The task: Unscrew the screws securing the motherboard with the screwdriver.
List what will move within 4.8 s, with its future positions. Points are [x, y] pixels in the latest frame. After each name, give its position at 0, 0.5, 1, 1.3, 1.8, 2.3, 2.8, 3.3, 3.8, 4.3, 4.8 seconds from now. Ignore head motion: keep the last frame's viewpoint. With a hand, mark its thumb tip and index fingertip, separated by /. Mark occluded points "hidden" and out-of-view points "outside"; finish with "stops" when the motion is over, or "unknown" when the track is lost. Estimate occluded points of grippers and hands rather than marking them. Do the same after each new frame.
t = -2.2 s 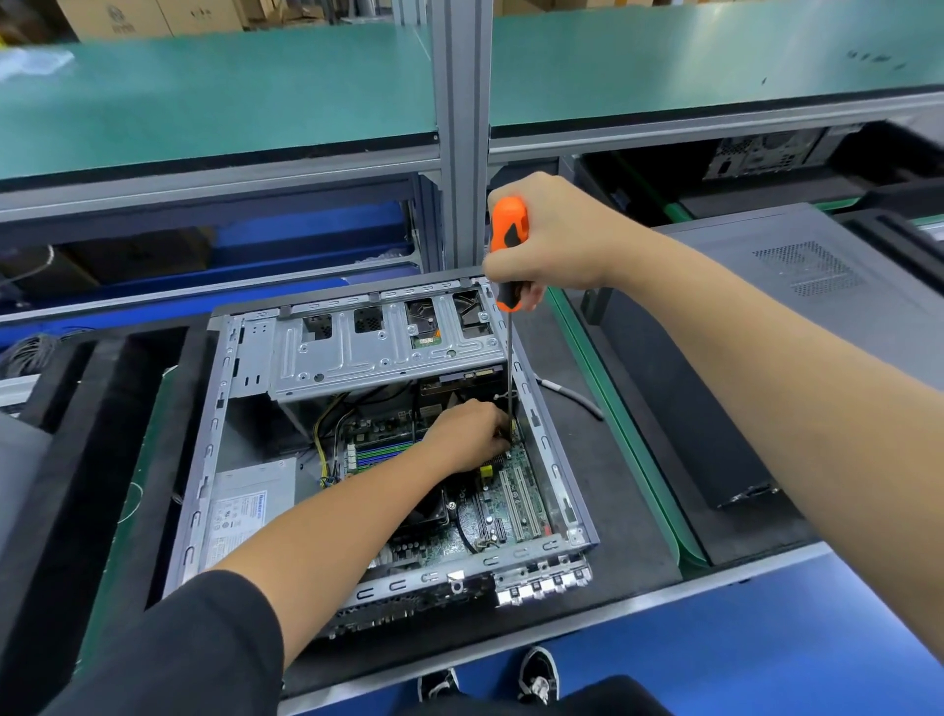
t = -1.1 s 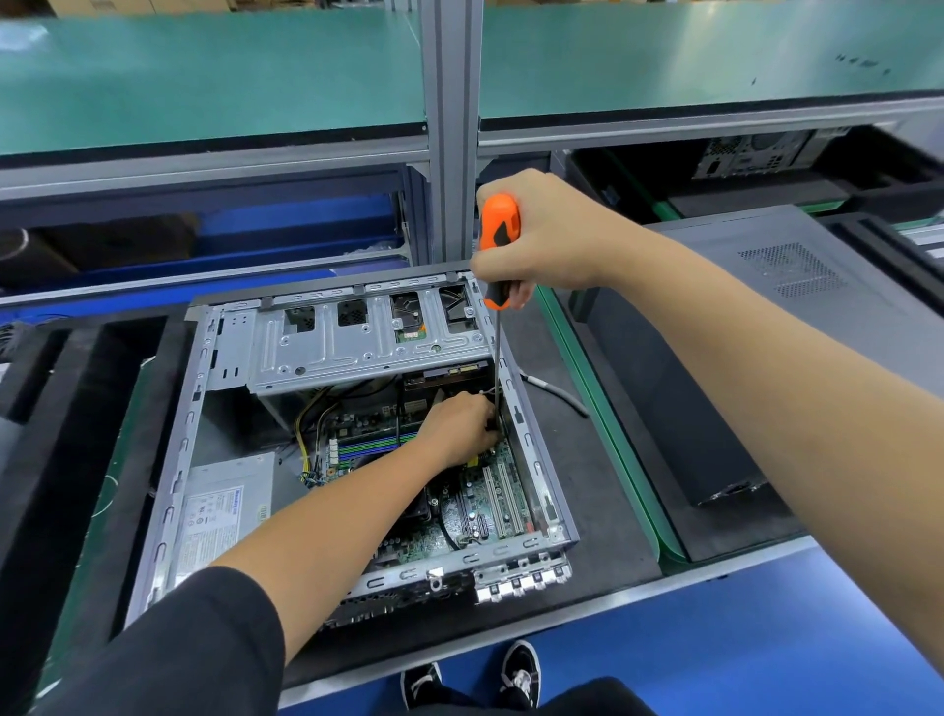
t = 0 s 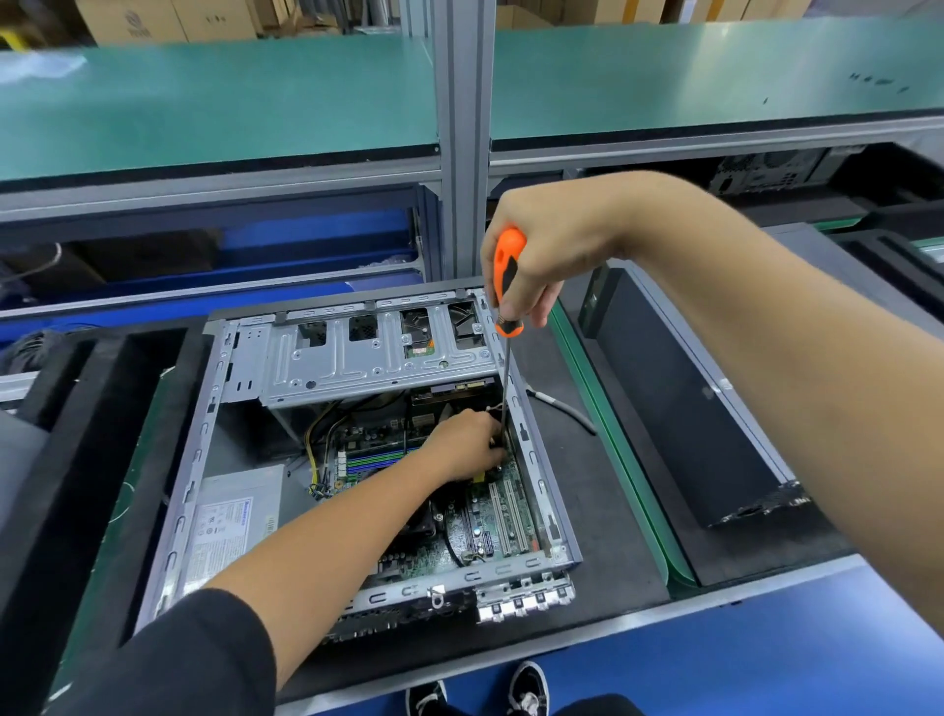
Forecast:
orange and black screwdriver: [509, 317] [508, 314] [504, 315] [493, 315] [496, 317] [496, 299] [496, 297] [500, 307] stops
left hand: [504, 450]/[495, 448] [501, 379]/[499, 378] [510, 372]/[513, 381] [520, 372]/[478, 380] [503, 385]/[496, 393] [495, 386]/[491, 397] [476, 443]/[483, 444] [499, 451]/[502, 445] [499, 449]/[495, 446] [490, 445]/[497, 450] [486, 440]/[493, 436]
right hand: [503, 309]/[502, 303] [519, 311]/[484, 302] [453, 280]/[481, 278] [449, 282]/[479, 271] [481, 314]/[463, 275] [465, 270]/[489, 255] [468, 270]/[494, 250] [473, 282]/[497, 265] [475, 281]/[502, 262] [472, 282]/[497, 264] [467, 283]/[492, 262]

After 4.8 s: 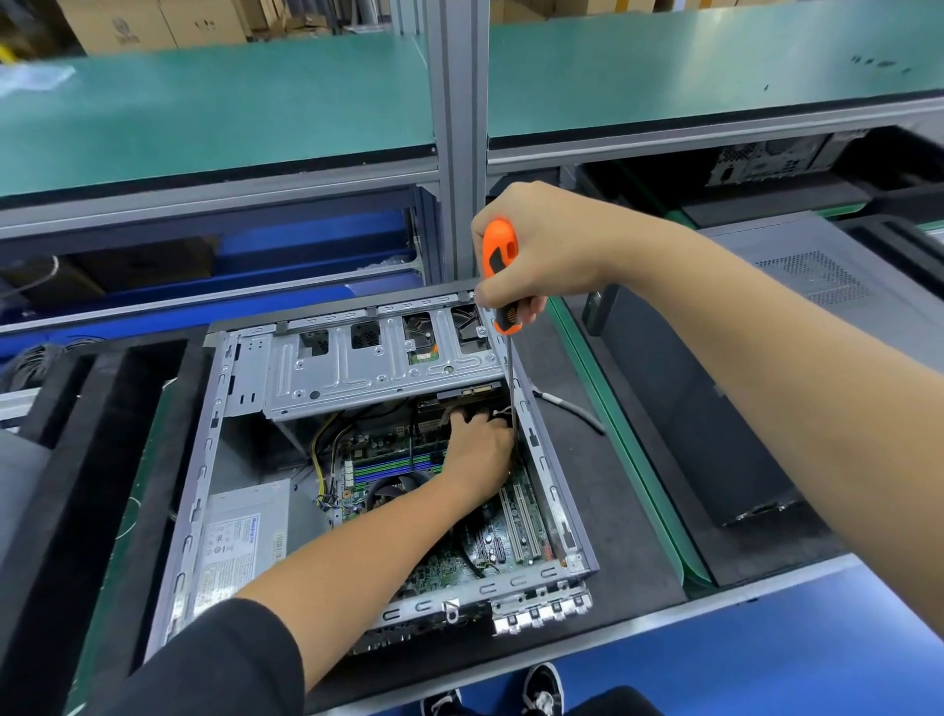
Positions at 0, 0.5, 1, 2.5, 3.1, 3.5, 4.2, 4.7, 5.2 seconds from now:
left hand: [494, 444]/[500, 440] [513, 449]/[503, 438] stops
right hand: [472, 290]/[497, 267] [467, 292]/[493, 270] [472, 293]/[505, 270] [507, 288]/[483, 275] [479, 289]/[472, 287] [464, 294]/[465, 265] [470, 287]/[477, 275] [458, 277]/[484, 271] [450, 283]/[484, 261]

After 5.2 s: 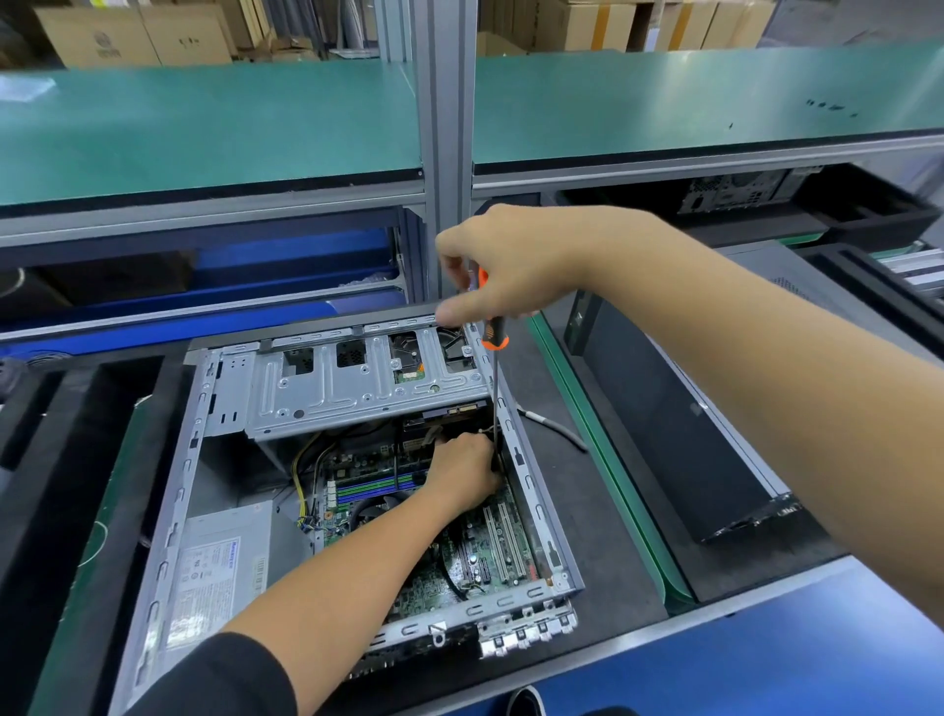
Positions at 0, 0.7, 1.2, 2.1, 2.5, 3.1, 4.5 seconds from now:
orange and black screwdriver: [496, 334] [498, 335] [493, 334] [489, 336] [478, 344] [483, 335] [488, 336]
right hand: [440, 304]/[473, 284] [443, 283]/[485, 280] [498, 311]/[470, 297] [450, 277]/[485, 285] [466, 325]/[449, 316] [477, 318]/[455, 298] [475, 306]/[459, 282]

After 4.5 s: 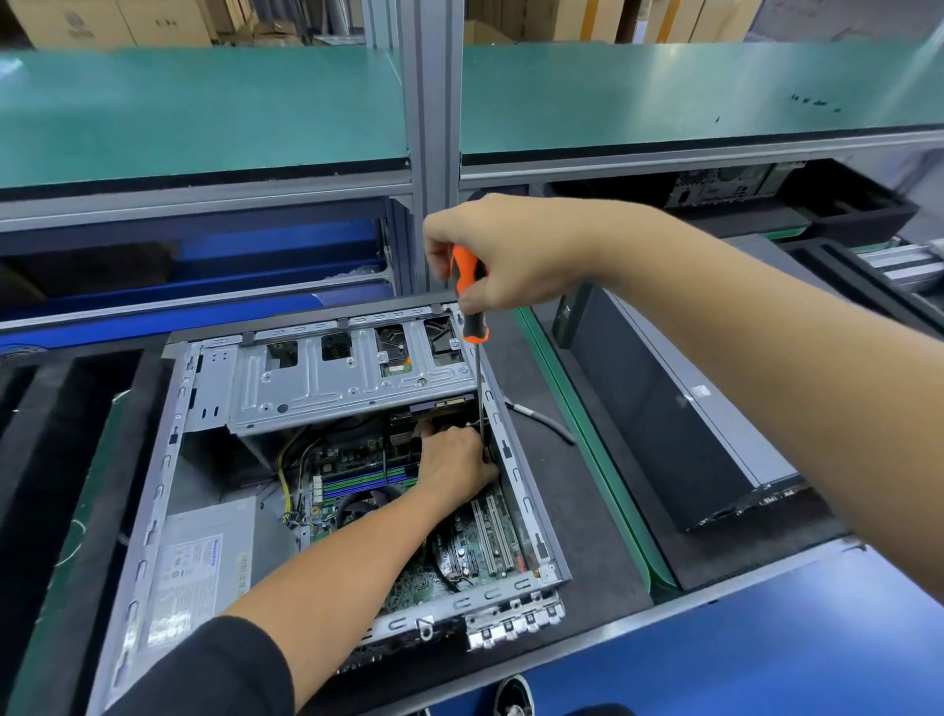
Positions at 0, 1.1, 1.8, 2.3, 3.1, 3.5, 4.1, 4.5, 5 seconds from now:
left hand: [494, 456]/[470, 455] [491, 456]/[471, 455] [486, 448]/[480, 447] [476, 411]/[482, 409] [481, 416]/[471, 436] [482, 417]/[472, 432] [486, 428]/[480, 436] [491, 430]/[479, 435] [492, 427]/[468, 438]
right hand: [462, 298]/[445, 273] [414, 276]/[470, 271] [428, 262]/[472, 271] [464, 308]/[424, 294] [433, 314]/[429, 297] [442, 304]/[466, 298] [443, 282]/[453, 279] [419, 292]/[458, 280] [437, 327]/[441, 301]

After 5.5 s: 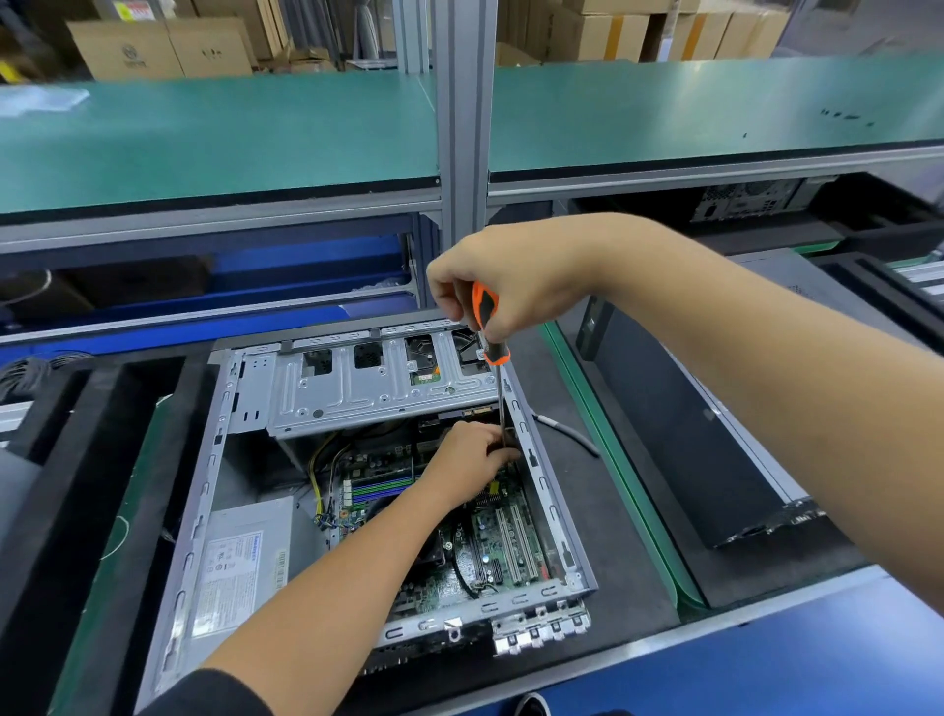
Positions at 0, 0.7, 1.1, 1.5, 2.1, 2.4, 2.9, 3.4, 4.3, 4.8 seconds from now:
orange and black screwdriver: [496, 348] [503, 347] [513, 345] [520, 349] [517, 342] [513, 338] [510, 341] [514, 312] [514, 346] [503, 326]
left hand: [516, 448]/[519, 447] [513, 461]/[517, 449] [502, 470]/[505, 461] [499, 471]/[493, 467] [516, 473]/[498, 467] [513, 473]/[491, 475] [514, 472]/[491, 479] [508, 470]/[496, 471] [498, 461]/[507, 453] [506, 473]/[507, 465]
right hand: [488, 331]/[462, 314] [478, 326]/[469, 310] [506, 328]/[484, 308] [457, 311]/[502, 304] [487, 317]/[488, 295] [480, 305]/[492, 282] [498, 312]/[481, 289] [489, 274]/[489, 257] [483, 305]/[491, 293] [474, 282]/[481, 271]

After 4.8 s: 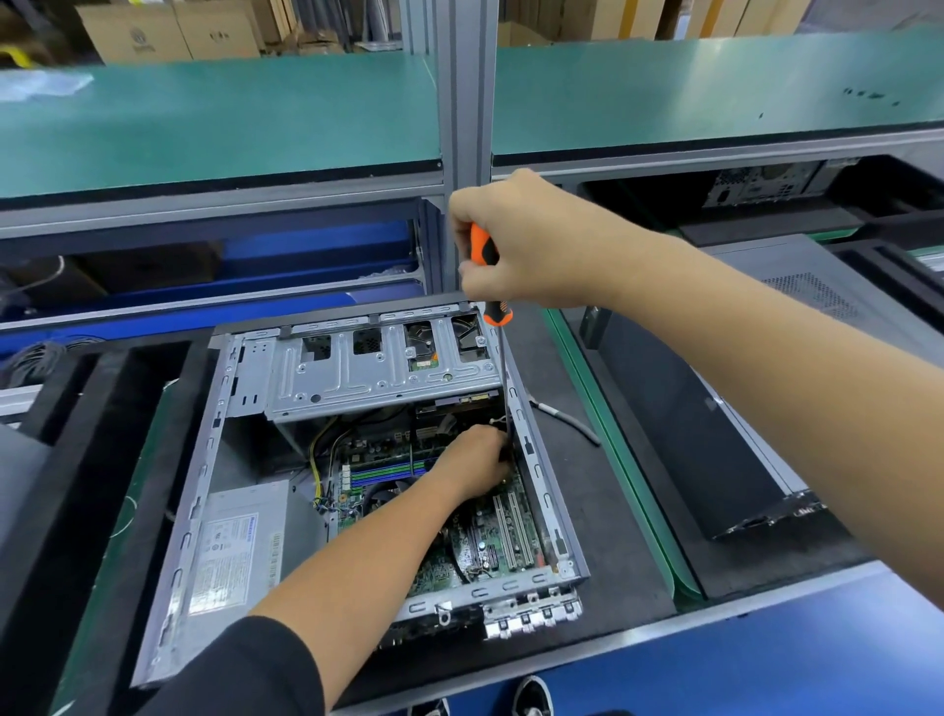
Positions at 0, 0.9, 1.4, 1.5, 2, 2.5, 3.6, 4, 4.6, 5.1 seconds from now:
orange and black screwdriver: [496, 310] [500, 322] [503, 321] [502, 320] [499, 330] [501, 330] [507, 323] [502, 322] stops
right hand: [465, 265]/[473, 254] [474, 277]/[483, 268] [479, 273]/[492, 268] [476, 272]/[495, 268] [475, 297]/[496, 291] [465, 281]/[510, 288] [457, 286]/[484, 278] [474, 295]/[485, 286] [504, 296]/[488, 308] [466, 298]/[495, 280]

